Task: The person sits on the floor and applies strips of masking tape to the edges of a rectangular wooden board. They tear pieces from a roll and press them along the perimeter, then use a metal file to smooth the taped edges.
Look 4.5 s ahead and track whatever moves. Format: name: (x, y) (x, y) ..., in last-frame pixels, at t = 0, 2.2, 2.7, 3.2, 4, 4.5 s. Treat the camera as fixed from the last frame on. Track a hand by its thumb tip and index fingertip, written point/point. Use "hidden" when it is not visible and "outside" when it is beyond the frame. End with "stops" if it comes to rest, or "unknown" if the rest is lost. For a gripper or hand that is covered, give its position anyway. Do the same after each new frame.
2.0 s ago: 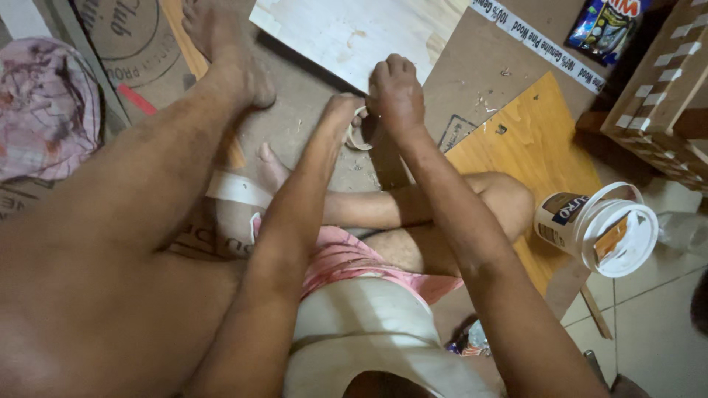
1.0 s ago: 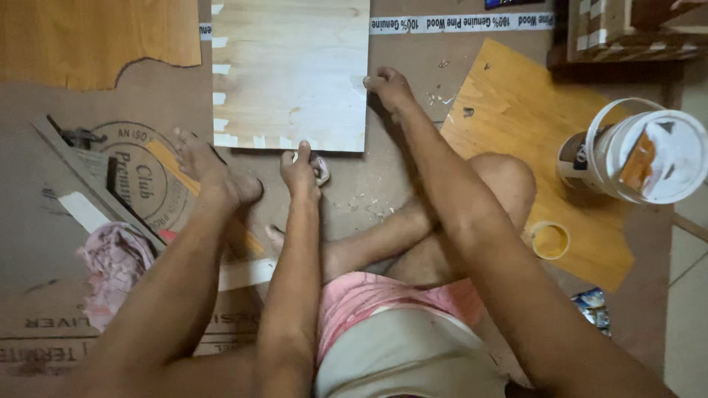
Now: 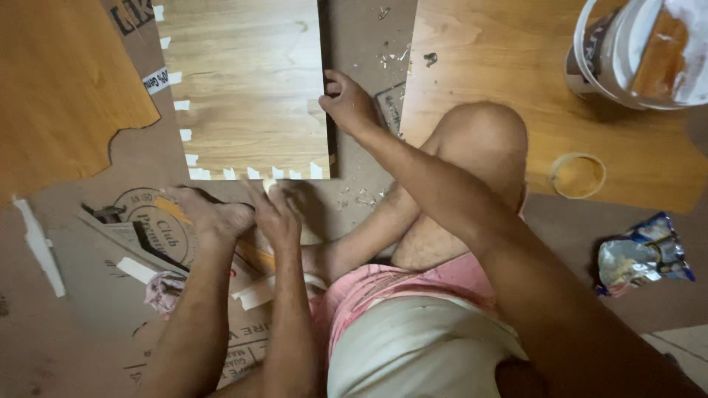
rectangular wooden board with taped edges: (249, 80) (249, 143) (259, 170) (306, 157) (263, 138) (261, 99)
roll of masking tape: (281, 196) hidden hidden hidden (259, 154) (259, 154)
right hand: (322, 100)/(332, 74) (326, 75)/(328, 70) unknown

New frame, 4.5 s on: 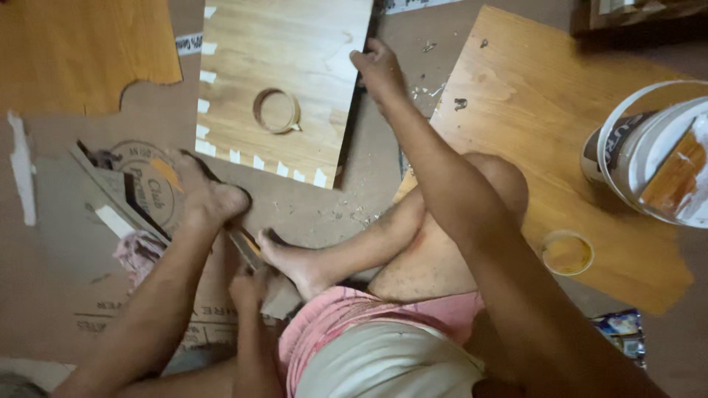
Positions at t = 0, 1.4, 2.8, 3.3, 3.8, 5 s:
rectangular wooden board with taped edges: (283, 80) (284, 105) (301, 96) stops
flat metal file: (246, 249) (322, 208) (386, 223) (380, 182) (374, 140) (409, 72)
left hand: (265, 267)/(254, 268) (325, 241)/(317, 229) (380, 229)/(373, 214) (357, 252)/(343, 234) (352, 203)/(341, 179) (396, 120)/(390, 119)
right hand: (352, 55)/(364, 42) (364, 72)/(369, 64) (328, 145)/(323, 152) (353, 133)/(347, 138) (410, 73)/(393, 77) (427, 21)/(414, 29)

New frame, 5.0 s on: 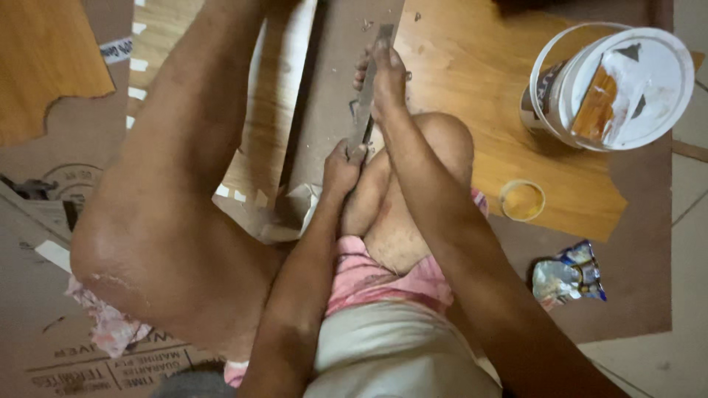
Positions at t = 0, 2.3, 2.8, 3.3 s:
flat metal file: (371, 91) hidden (324, 23) (329, 24)
left hand: (362, 142)/(356, 141) (293, 60)/(319, 18) (313, 72)/(313, 27) (295, 92)/(309, 45)

